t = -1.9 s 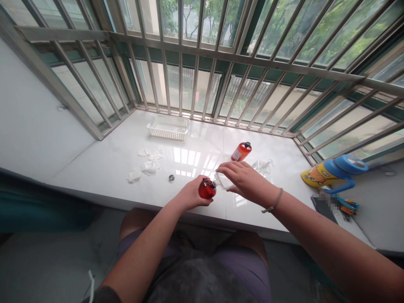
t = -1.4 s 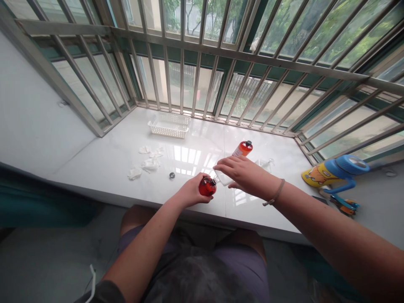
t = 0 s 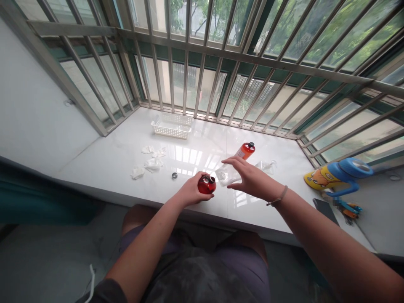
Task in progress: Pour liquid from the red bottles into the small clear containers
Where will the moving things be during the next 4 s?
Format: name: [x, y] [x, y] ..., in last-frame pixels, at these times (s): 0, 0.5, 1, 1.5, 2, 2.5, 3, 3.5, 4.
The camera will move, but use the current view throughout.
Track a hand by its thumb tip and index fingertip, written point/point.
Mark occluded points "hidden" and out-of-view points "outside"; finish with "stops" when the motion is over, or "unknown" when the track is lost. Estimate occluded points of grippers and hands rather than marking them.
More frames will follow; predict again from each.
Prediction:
red bottle with open neck: [206, 184] [201, 160] stops
small clear square container: [227, 175] [238, 177] stops
white tissue: [153, 165] [153, 165] [153, 165] [153, 165] [153, 165] [153, 165] [155, 155] [192, 199] [183, 198]
left hand: [213, 198]/[210, 178] [211, 166]/[203, 152] [192, 158]/[185, 148] [152, 156]/[151, 159] [147, 157]/[144, 156] [143, 160]/[141, 161] [160, 159]/[156, 161] [198, 204]/[199, 194] [180, 202]/[184, 193]
right hand: [229, 185]/[221, 163] [238, 179]/[246, 170] [254, 186]/[260, 178] [257, 201]/[258, 196] [255, 202]/[255, 197] [254, 202]/[254, 197] [254, 202]/[254, 198] [255, 201]/[255, 197] [182, 213]/[185, 192]

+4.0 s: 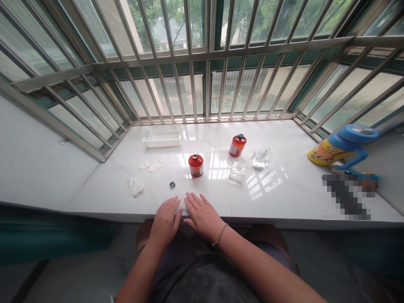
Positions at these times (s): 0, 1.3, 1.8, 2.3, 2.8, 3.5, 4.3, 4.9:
white tissue: [183, 206] hidden [240, 197] hidden hidden [210, 185] [199, 190] hidden
left hand: [179, 211]/[182, 201] [170, 198]/[168, 206] stops
right hand: [184, 222]/[184, 200] [276, 206]/[278, 194] [229, 216]/[237, 197] [213, 214]/[216, 194] [251, 191]/[267, 187] [207, 202]/[207, 186] [192, 212]/[196, 192] [253, 194]/[254, 184]

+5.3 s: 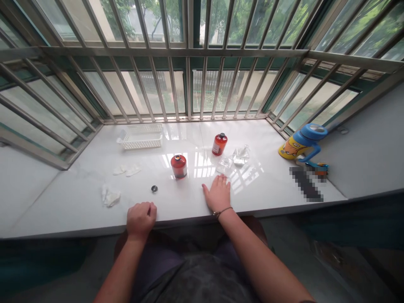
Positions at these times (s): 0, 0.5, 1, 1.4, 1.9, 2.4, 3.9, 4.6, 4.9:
small clear square container: [223, 167] [223, 167] [223, 167] [222, 164] [201, 158] stops
white tissue: hidden hidden hidden hidden hidden hidden [189, 196] [237, 195] [210, 199]
left hand: [151, 204]/[150, 214] [151, 204]/[150, 214] [151, 205]/[150, 214] [151, 204]/[150, 214] [152, 203]/[149, 214] [152, 204]/[150, 214] [151, 204]/[150, 214] [150, 213]/[150, 226] [173, 225]/[173, 227]
right hand: [204, 184]/[219, 176] [195, 174]/[206, 165] [220, 192]/[221, 180] [226, 180]/[230, 169] [199, 182]/[202, 170] [238, 181]/[239, 172] [185, 218]/[184, 200] [234, 207]/[234, 194] [203, 212]/[204, 198]

